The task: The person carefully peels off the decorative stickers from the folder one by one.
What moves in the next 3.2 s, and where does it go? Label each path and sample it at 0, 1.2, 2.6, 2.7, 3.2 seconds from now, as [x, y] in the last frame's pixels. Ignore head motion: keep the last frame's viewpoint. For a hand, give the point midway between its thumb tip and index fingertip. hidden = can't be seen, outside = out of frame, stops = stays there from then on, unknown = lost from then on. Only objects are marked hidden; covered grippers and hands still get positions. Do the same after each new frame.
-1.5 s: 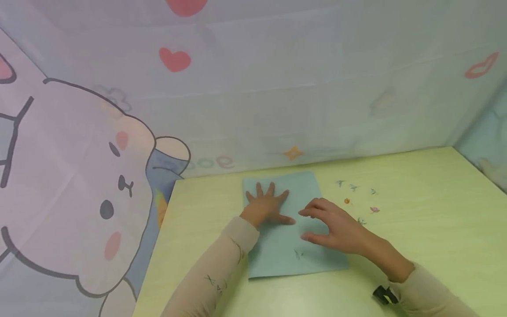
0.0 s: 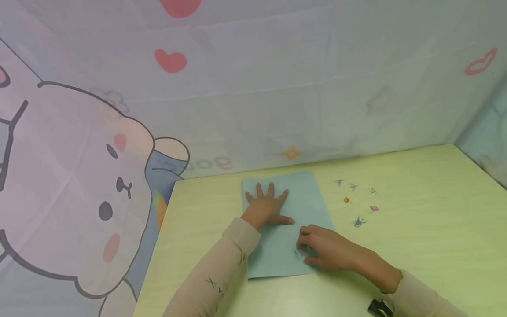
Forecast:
pale green plant sticker: [299, 254] [301, 256] [332, 203] [341, 197] hidden
right hand: [297, 249] [299, 249] [326, 203] [334, 197] unknown

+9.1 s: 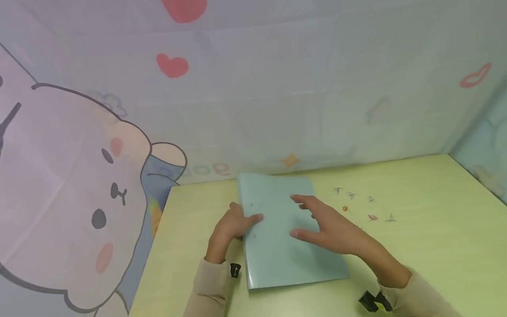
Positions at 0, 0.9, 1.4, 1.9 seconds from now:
light blue folder: [290, 231] [290, 231] [286, 214] hidden
left hand: [248, 209] [266, 192] [287, 191] unknown
right hand: [288, 210] [286, 211] [294, 201] unknown

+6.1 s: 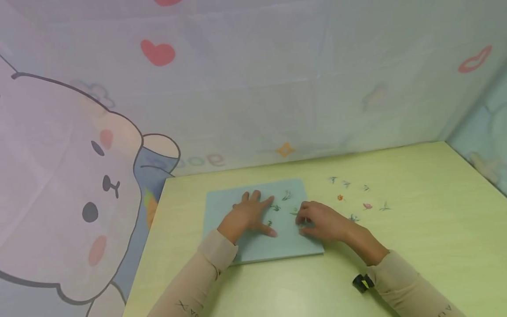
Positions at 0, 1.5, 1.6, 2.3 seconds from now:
right hand: [294, 224] [300, 217] [300, 215] unknown

